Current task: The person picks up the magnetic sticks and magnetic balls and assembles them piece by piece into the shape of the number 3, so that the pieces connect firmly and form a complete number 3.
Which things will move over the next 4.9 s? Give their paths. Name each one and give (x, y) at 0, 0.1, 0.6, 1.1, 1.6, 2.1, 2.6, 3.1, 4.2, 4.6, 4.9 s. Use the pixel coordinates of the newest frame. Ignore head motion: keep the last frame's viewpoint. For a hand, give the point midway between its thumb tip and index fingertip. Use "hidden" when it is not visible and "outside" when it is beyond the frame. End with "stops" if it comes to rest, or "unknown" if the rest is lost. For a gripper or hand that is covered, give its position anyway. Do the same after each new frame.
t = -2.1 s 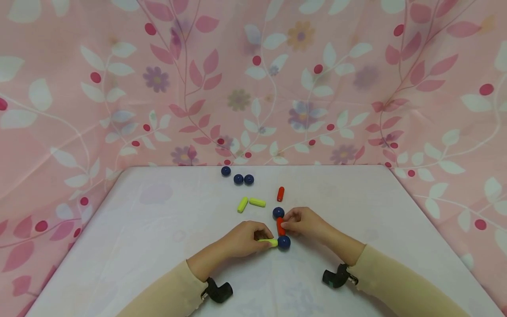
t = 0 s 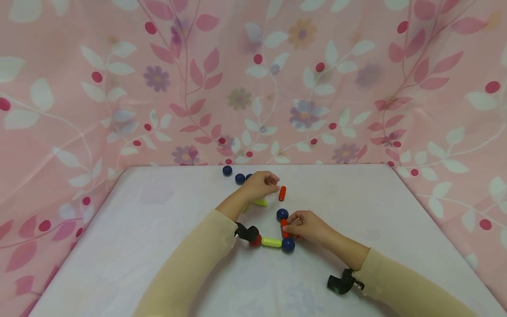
left hand: (278, 185) (279, 184) (283, 188) (283, 194) (279, 188) (276, 187) (277, 192) (278, 199) stops

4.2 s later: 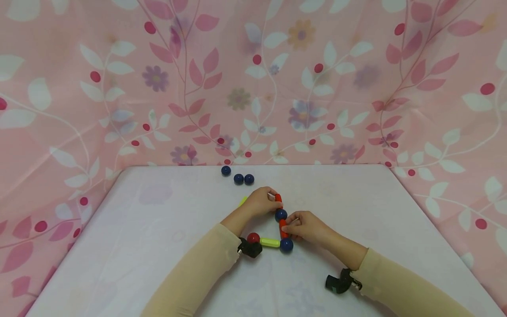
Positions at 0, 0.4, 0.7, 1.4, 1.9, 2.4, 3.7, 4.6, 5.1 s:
blue magnetic ball: (226, 171) (226, 171) (226, 171) (226, 171) (226, 171) (226, 171) (230, 174) (262, 187) (270, 185)
left hand: (279, 201) (279, 201) (278, 201) (253, 188) (227, 172) (227, 168) (230, 171) (261, 186) (269, 183)
right hand: (282, 229) (283, 229) (283, 229) (283, 230) (283, 229) (283, 229) (285, 221) (280, 217) (280, 217)

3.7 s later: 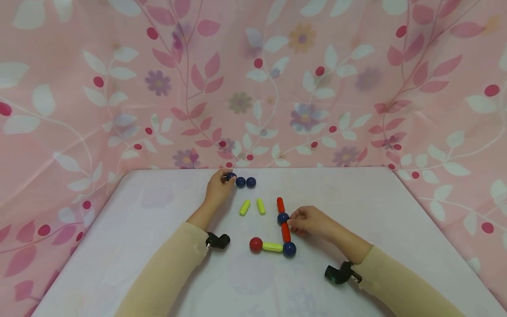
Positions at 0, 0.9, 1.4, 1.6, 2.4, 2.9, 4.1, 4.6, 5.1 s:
blue magnetic ball: (231, 177) (264, 190) (272, 188) (273, 188) (276, 195) stops
left hand: (232, 174) (263, 188) (271, 185) (272, 185) (276, 192) (277, 192) (274, 193) (264, 193) (254, 196)

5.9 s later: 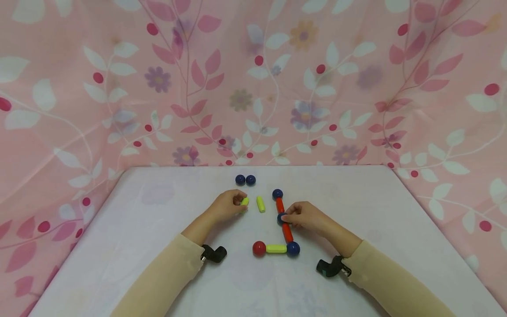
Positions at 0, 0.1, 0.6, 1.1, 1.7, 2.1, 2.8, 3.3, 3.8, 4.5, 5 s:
yellow magnetic stick: (245, 203) (245, 203) (244, 204) (243, 202) (249, 194) (256, 190) (264, 190) stops
left hand: (245, 203) (244, 204) (241, 205) (240, 203) (246, 194) (253, 191) (260, 190) (262, 189) (263, 190) (262, 190) (253, 181)
right hand: (283, 220) (283, 220) (283, 218) (285, 202) (278, 193) stops

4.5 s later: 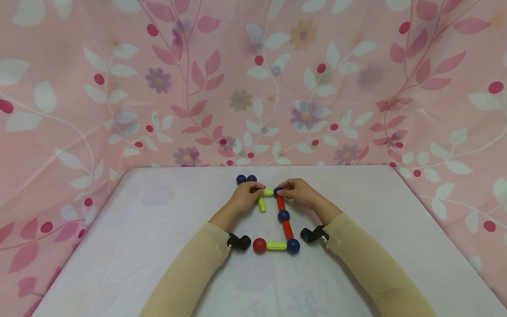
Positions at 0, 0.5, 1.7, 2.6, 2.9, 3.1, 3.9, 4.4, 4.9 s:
blue magnetic ball: (242, 180) hidden (241, 180) (239, 180) (242, 185) (247, 189) (251, 192) stops
left hand: (263, 190) (253, 181) (241, 178) (239, 180) (243, 185) (245, 189) (250, 192) stops

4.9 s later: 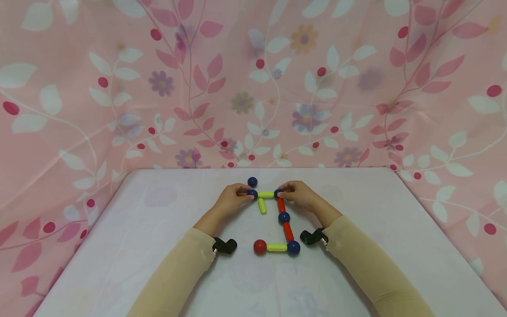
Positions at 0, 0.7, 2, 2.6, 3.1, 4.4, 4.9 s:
yellow magnetic stick: (262, 206) (262, 206) (261, 209) (261, 211) (261, 213) (264, 219) (267, 218)
left hand: (251, 194) (254, 197) (260, 211) (261, 210) (260, 214) (262, 222) (266, 221)
right hand: (277, 193) (277, 193) (277, 193) (277, 193) (277, 193) (286, 208) (284, 215)

